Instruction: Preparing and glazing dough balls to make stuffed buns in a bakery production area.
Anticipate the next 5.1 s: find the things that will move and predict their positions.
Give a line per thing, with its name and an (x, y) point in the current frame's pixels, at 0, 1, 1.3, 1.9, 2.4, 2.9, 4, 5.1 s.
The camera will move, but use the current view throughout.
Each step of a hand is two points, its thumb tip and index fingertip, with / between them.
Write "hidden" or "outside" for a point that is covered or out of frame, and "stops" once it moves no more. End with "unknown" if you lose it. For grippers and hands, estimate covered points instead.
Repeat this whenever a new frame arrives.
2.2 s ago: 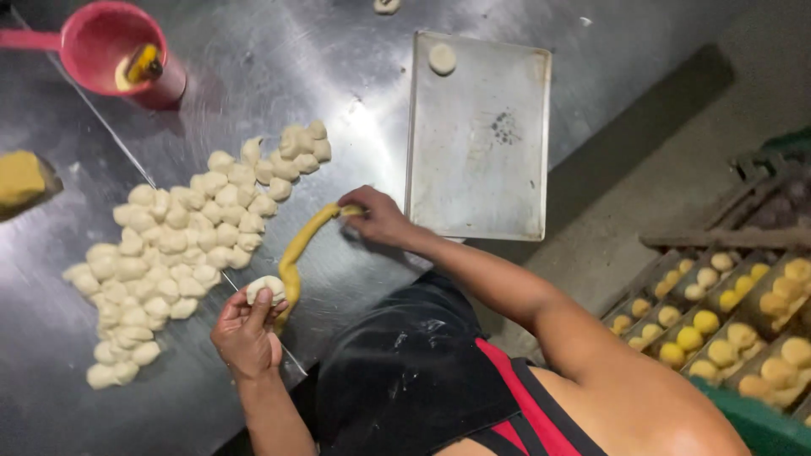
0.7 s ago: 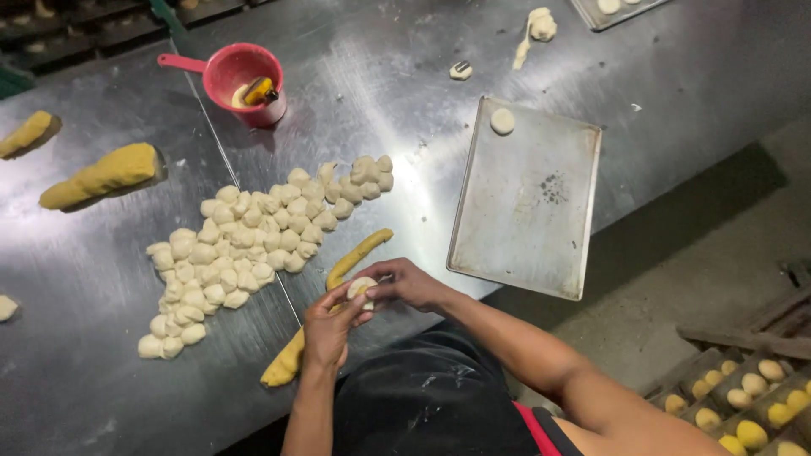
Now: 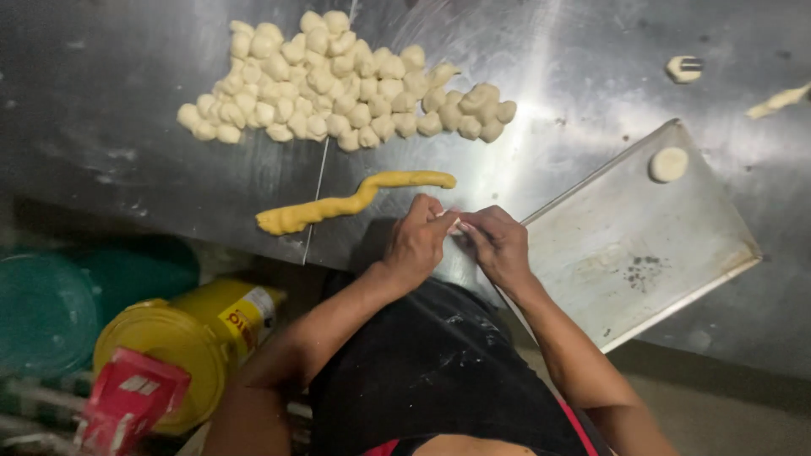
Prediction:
white dough ball: (456, 224) (455, 219) (454, 219) (558, 245) (725, 204) (691, 193) stops
white dough ball: hidden (338, 142) (314, 168) (346, 194) (414, 224) (413, 213) (423, 190) (350, 190)
small yellow filling piece: hidden hidden hidden hidden hidden hidden (451, 207) (351, 188)
left hand: (447, 229)/(456, 213) (325, 156)/(324, 147) (311, 171)/(306, 167) (342, 197)/(342, 182) (405, 220)/(407, 207) (420, 225)/(418, 200) (418, 199)/(424, 187) (345, 198)/(351, 176)
right hand: (461, 231)/(459, 214) (457, 219)/(461, 214) (455, 177)/(490, 153) (551, 251)/(562, 237) (702, 215)/(729, 200) (586, 193)/(595, 180) (458, 216)/(463, 199) (368, 197)/(369, 186)

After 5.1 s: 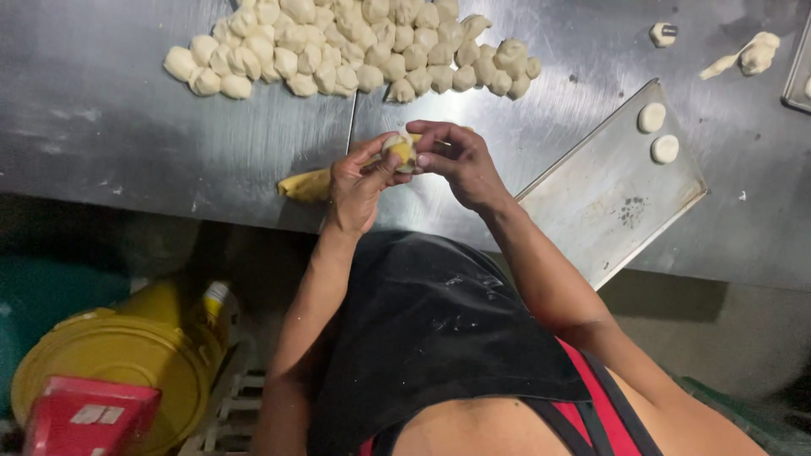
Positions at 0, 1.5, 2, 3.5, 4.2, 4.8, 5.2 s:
metal baking tray: (608, 194) (608, 194) (608, 194) (608, 194) (609, 223) (649, 212) (649, 212)
white dough ball: (664, 149) (664, 149) (664, 149) (664, 149) (664, 149) (687, 163) (694, 160)
white dough ball: (400, 151) (467, 199) (471, 195) (668, 214) (684, 215) (704, 198) (719, 183)
white dough ball: hidden hidden (409, 111) (389, 179) (509, 245) (501, 232) (501, 230)
left hand: (395, 160)/(397, 137) (441, 145)/(449, 125) (411, 119)/(408, 111) (390, 182)/(387, 166) (518, 251)/(505, 241) (510, 237)/(500, 226) (511, 234)/(502, 223)
right hand: (423, 159)/(422, 146) (482, 197)/(472, 181) (484, 200)/(485, 188) (675, 214)/(681, 209) (689, 250)/(690, 254) (691, 163)/(698, 170) (705, 178)/(715, 183)

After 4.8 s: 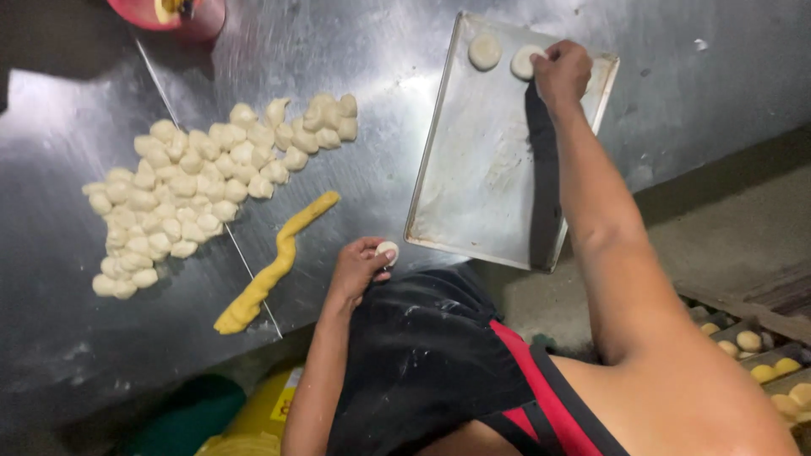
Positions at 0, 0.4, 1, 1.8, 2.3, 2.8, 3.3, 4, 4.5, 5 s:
yellow filling rope: (283, 261) (283, 261) (283, 261) (265, 271) (269, 270) (269, 270) (313, 282) (313, 258) (281, 267) (281, 267)
white dough ball: (527, 62) (504, 74) stops
white dough ball: (575, 77) (567, 61) (576, 82) (547, 88) stops
white dough ball: (387, 253) (385, 253) (379, 250) (247, 319) (239, 327) (322, 253) (300, 265) (259, 284) (282, 250) (288, 260)
small yellow filling piece: hidden hidden hidden hidden (351, 186) (326, 257) (306, 262) (261, 281) (284, 249) hidden
left hand: (392, 256)/(387, 246) (391, 253)/(387, 243) (381, 249)/(379, 239) (250, 326)/(240, 315) (239, 331)/(231, 324) (321, 267)/(323, 242) (297, 272)/(297, 254) (254, 293)/(251, 278) (281, 253)/(278, 238) (291, 249)/(286, 242)
right hand: (534, 56)/(548, 56) (561, 59)/(575, 56) (581, 86)/(594, 71) (297, 222)/(287, 215) (349, 195)/(348, 186) (336, 265)/(332, 249) (332, 249)/(326, 225) (341, 222)/(338, 218) (284, 250)/(275, 235) (294, 270)/(261, 256)

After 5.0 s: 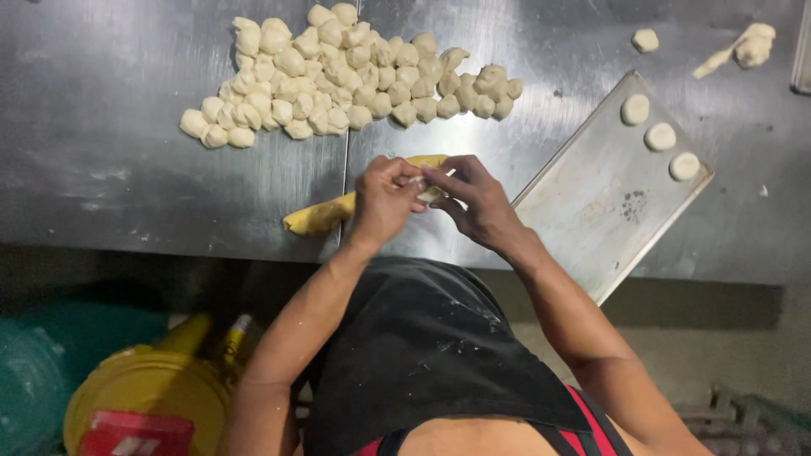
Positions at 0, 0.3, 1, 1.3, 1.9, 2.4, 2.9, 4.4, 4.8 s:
white dough ball: (427, 190) (444, 204) (452, 227) (467, 211) (453, 216) (586, 173) (586, 159) (598, 141) (598, 141)
white dough ball: hidden hidden hidden (259, 75) (238, 197) (368, 187) (386, 188) (418, 170) (411, 181)
left hand: (424, 182)/(424, 173) (441, 205)/(442, 201) (261, 103)/(251, 84) (256, 81)/(254, 69) (255, 203)/(231, 188) (357, 191)/(347, 175) (377, 191)/(365, 173) (418, 189)/(423, 161) (412, 184)/(417, 166)
right hand: (435, 202)/(426, 172) (457, 210)/(448, 197) (459, 223)/(459, 219) (466, 206)/(470, 202) (447, 199)/(459, 171) (589, 176)/(595, 165) (569, 149)/(596, 128) (433, 185)/(441, 161) (428, 193)/(427, 167)

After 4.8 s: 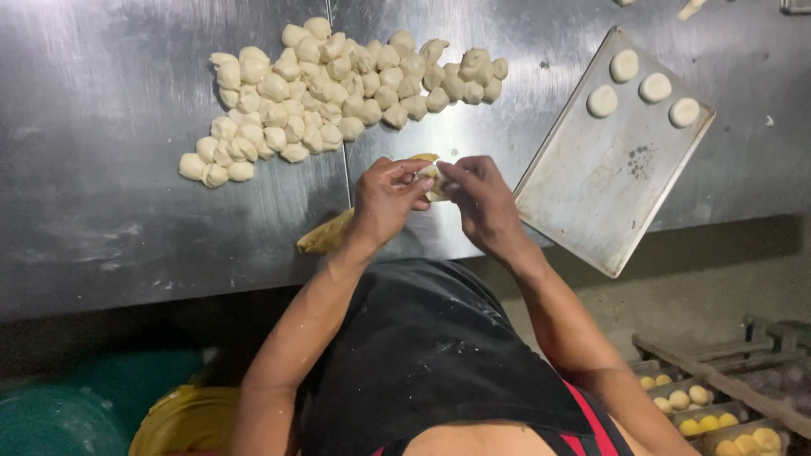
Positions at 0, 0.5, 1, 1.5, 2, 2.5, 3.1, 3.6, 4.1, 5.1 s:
yellow filling rope: (342, 224) (342, 224) (342, 224) (342, 224) (342, 224) (342, 224) (342, 224) (350, 221) (324, 204) (324, 204)
white dough ball: (435, 181) (450, 198) (467, 210) (450, 189) (451, 198) (610, 148) (610, 118) stops
white dough ball: hidden hidden hidden (340, 186) (297, 203) (400, 188) (404, 206) (358, 302) (351, 195) (397, 213)
left hand: (431, 184)/(431, 165) (438, 197)/(442, 187) (397, 137)/(398, 119) (344, 203)/(330, 189) (304, 216)/(294, 199) (381, 200)/(377, 184) (394, 225)/(381, 199) (358, 300)/(347, 283) (367, 188)/(365, 179) (407, 212)/(407, 200)
right hand: (451, 189)/(446, 164) (459, 200)/(449, 187) (465, 214)/(455, 201) (446, 184)/(456, 179) (448, 180)/(460, 148) (601, 151)/(609, 137) (523, 126)/(525, 111) (409, 181)/(407, 176) (431, 190)/(423, 168) (418, 203)/(409, 198)

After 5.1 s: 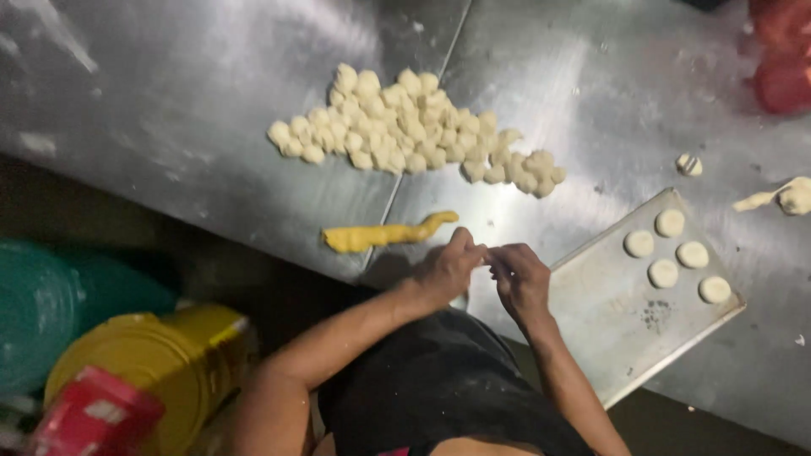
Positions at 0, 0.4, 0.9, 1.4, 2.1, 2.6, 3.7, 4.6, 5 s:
white dough ball: (485, 260) (476, 275) (487, 252) (488, 251) (680, 321) (695, 297) stops
white dough ball: hidden hidden hidden (353, 192) (447, 231) (414, 241) (423, 191) (485, 234) (514, 249)
small yellow filling piece: hidden hidden hidden hidden hidden hidden (478, 215) (490, 236) hidden
left hand: (479, 267)/(484, 257) (465, 257)/(479, 236) (415, 129)/(412, 118) (357, 199)/(344, 187) (451, 238)/(448, 220) (418, 250)/(409, 229) (421, 199)/(421, 186) (481, 234)/(487, 220) (502, 253)/(515, 236)
right hand: (494, 264)/(489, 255) (475, 281)/(478, 267) (488, 260)/(486, 252) (483, 222)/(518, 202) (663, 324)/(679, 319) (601, 258)/(613, 250) (482, 227)/(485, 211) (488, 252)/(498, 212) (517, 254)/(516, 244)

